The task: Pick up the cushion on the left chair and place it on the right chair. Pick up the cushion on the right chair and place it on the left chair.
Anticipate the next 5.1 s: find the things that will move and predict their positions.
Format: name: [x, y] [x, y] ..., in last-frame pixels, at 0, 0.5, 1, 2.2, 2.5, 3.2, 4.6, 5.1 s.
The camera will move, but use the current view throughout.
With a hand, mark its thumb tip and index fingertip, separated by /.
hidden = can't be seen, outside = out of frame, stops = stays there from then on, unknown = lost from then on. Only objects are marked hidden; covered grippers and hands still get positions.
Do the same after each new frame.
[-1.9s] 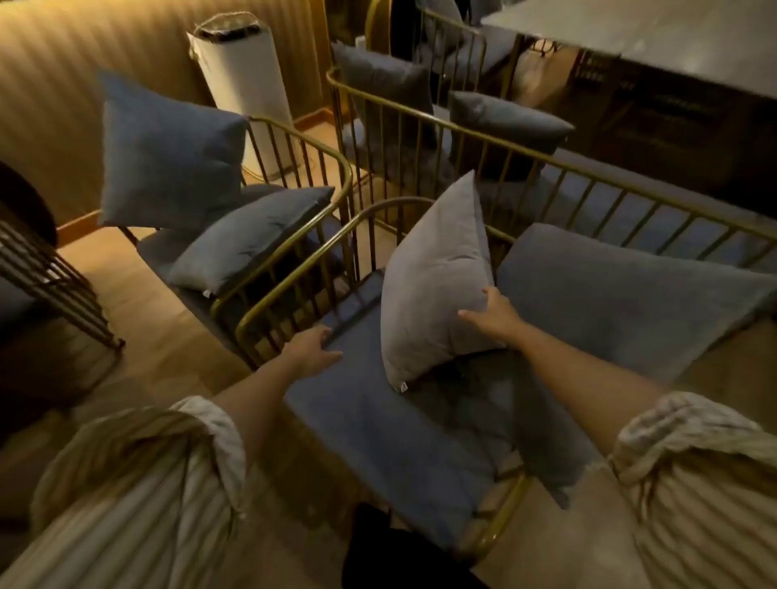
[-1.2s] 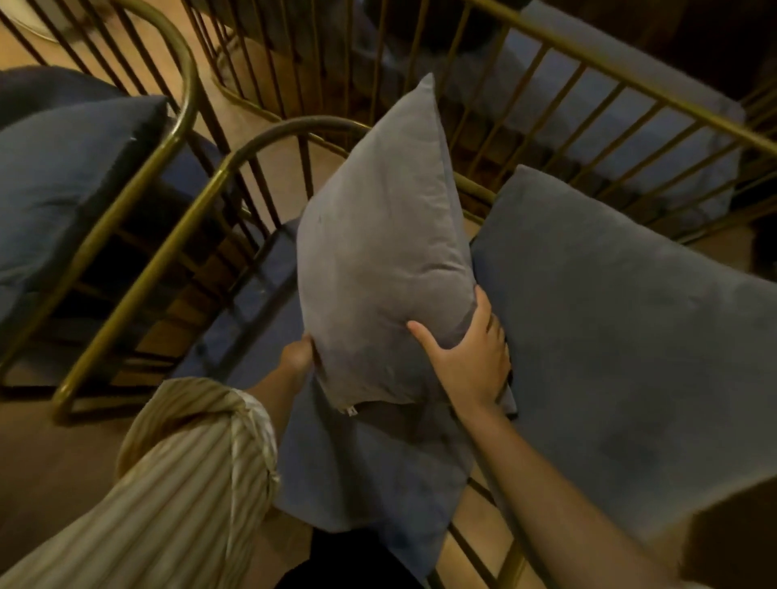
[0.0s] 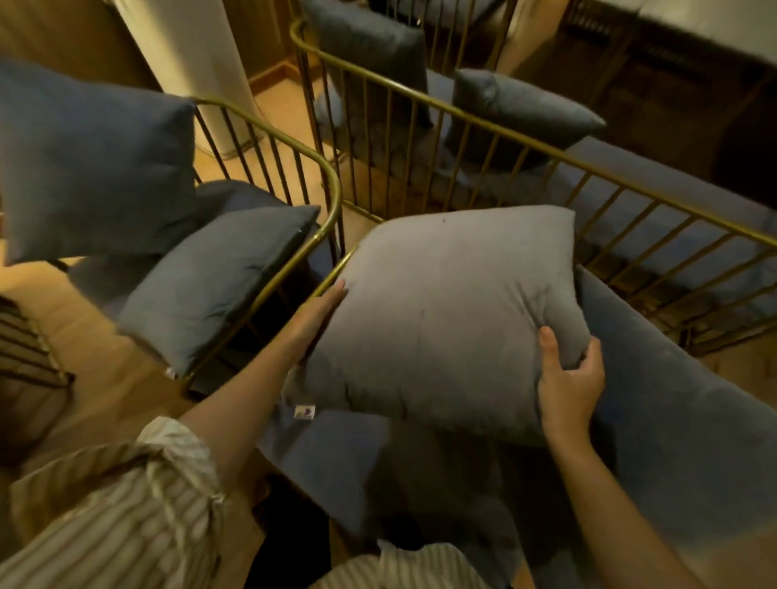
light grey plump cushion: [443, 318] [369, 221] [225, 187] [241, 219] stops
blue-grey flat cushion: [680, 419] [680, 419] [680, 419] [680, 419] [680, 419] [615, 436] [406, 450] [256, 326]
left hand: [348, 277]/[349, 290] [211, 172]/[238, 201] [61, 158]/[72, 185] [275, 252]/[282, 227] [375, 329]/[376, 306] [544, 342]/[533, 364] [358, 422]/[342, 391] [338, 422]/[306, 383]
right hand: [546, 328]/[563, 328] [421, 236]/[453, 236] [245, 166]/[279, 166] [360, 319]/[397, 311] [515, 464]/[567, 479] [634, 512]/[642, 532] [466, 477]/[499, 480] [436, 478]/[458, 469]

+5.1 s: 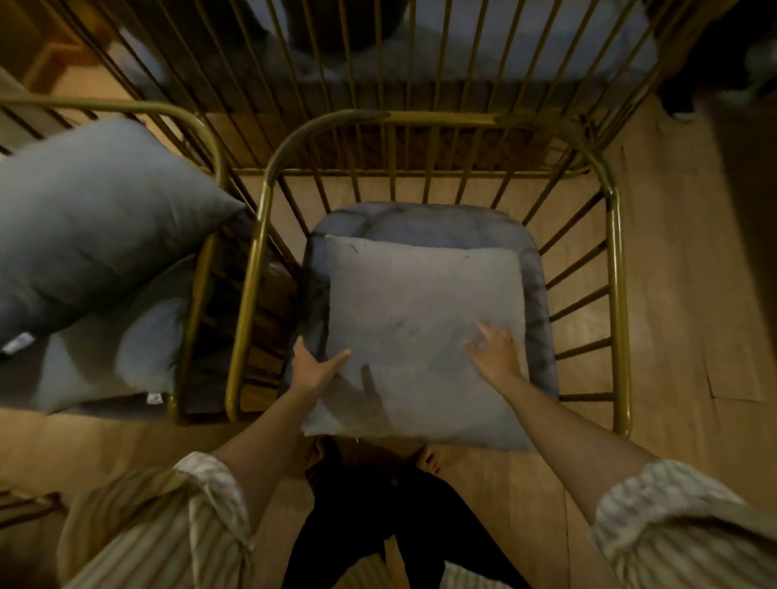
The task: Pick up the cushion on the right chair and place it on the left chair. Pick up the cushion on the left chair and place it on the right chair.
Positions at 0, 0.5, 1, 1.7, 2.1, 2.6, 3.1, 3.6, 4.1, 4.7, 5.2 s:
light grey plump cushion: [97, 219] [97, 219] [122, 230] [147, 233] [254, 250] [259, 251] [364, 156] [437, 129] [436, 180] [445, 166] [445, 166]
left hand: [351, 348]/[298, 337] [116, 284]/[69, 272] outside outside [13, 211]/[24, 237] [52, 142]/[97, 177] [179, 13]/[209, 73] [342, 43]/[312, 66] [371, 112]/[336, 122] [297, 193]/[272, 177] [57, 272]/[40, 267]
right hand: [464, 343]/[476, 326] [297, 273]/[306, 252] [93, 239]/[148, 253] [98, 209]/[166, 212] [213, 201]/[253, 198] [280, 207]/[338, 242] [416, 107]/[468, 145] [544, 56]/[566, 86] [517, 143]/[535, 162] [400, 198]/[407, 206] [204, 205]/[209, 213]

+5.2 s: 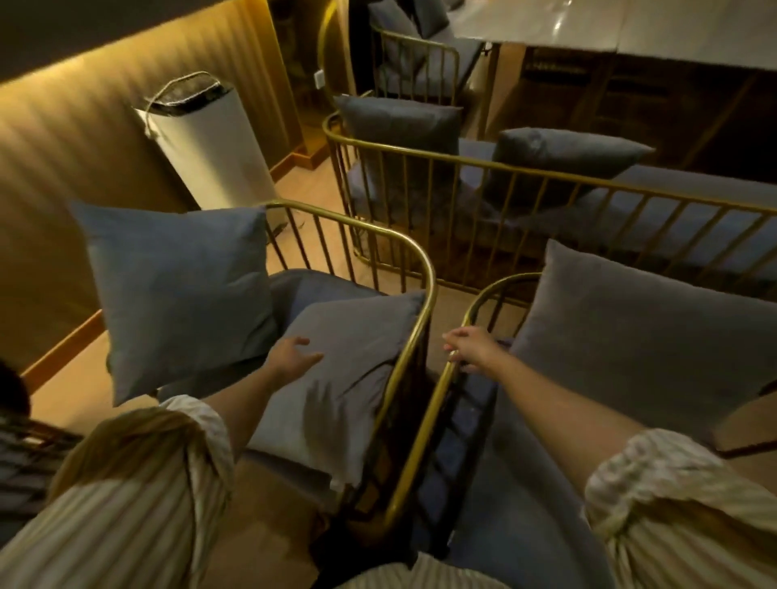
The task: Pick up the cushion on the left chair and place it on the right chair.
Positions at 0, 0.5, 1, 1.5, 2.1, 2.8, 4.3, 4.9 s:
grey cushion with white tag: [340, 379] [310, 371] [320, 376] [324, 377] [371, 346] [576, 494] [515, 441] [515, 441]
left hand: [322, 355]/[305, 344] [251, 374]/[240, 365] [273, 366]/[260, 379] [268, 354]/[259, 371] [283, 310]/[293, 322] [527, 459]/[497, 398] [169, 325]/[152, 296] [175, 247]/[176, 212]
right hand: [444, 336]/[443, 341] [342, 364]/[368, 364] [337, 375]/[381, 372] [349, 353]/[372, 354] [428, 369]/[452, 359] [702, 539]/[743, 540] [270, 351]/[297, 347] [199, 329]/[211, 351]

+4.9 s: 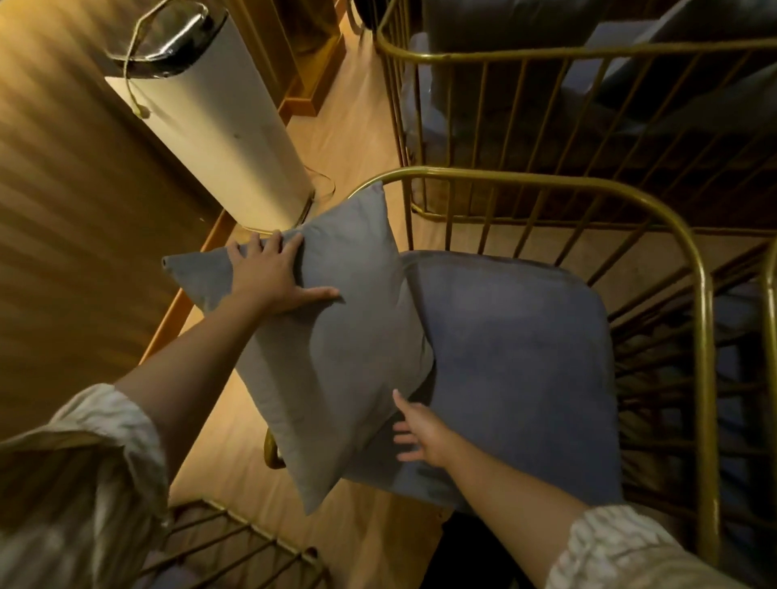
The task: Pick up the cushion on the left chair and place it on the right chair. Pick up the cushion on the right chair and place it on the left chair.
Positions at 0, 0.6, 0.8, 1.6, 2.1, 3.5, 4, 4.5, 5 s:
blue-grey square cushion: [328, 334] [335, 337] [384, 348] [455, 403] [458, 404] [442, 425] stops
left hand: [339, 289]/[300, 231] [349, 253]/[310, 234] [358, 278]/[325, 274] [416, 410]/[374, 376] [446, 401]/[407, 364] outside outside outside outside/[711, 225]
right hand: [391, 390]/[399, 408] [418, 369]/[381, 394] [479, 366]/[446, 380] [533, 408]/[543, 419] [538, 440]/[559, 433] outside unknown

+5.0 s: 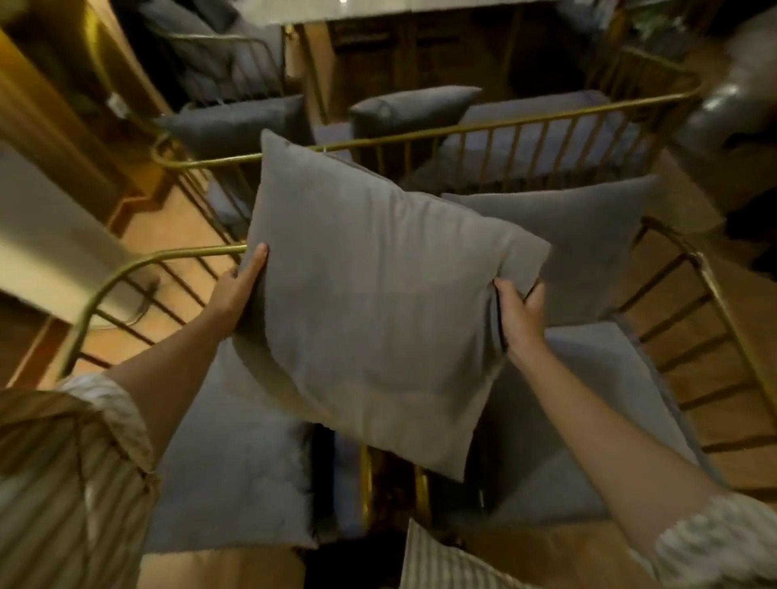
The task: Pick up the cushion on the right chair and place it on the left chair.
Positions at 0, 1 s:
grey cushion with white tag: [382, 298] [184, 279]
left hand: [265, 239]/[259, 267] [111, 262]/[103, 274]
right hand: [499, 280]/[521, 274] [265, 250]/[300, 235]

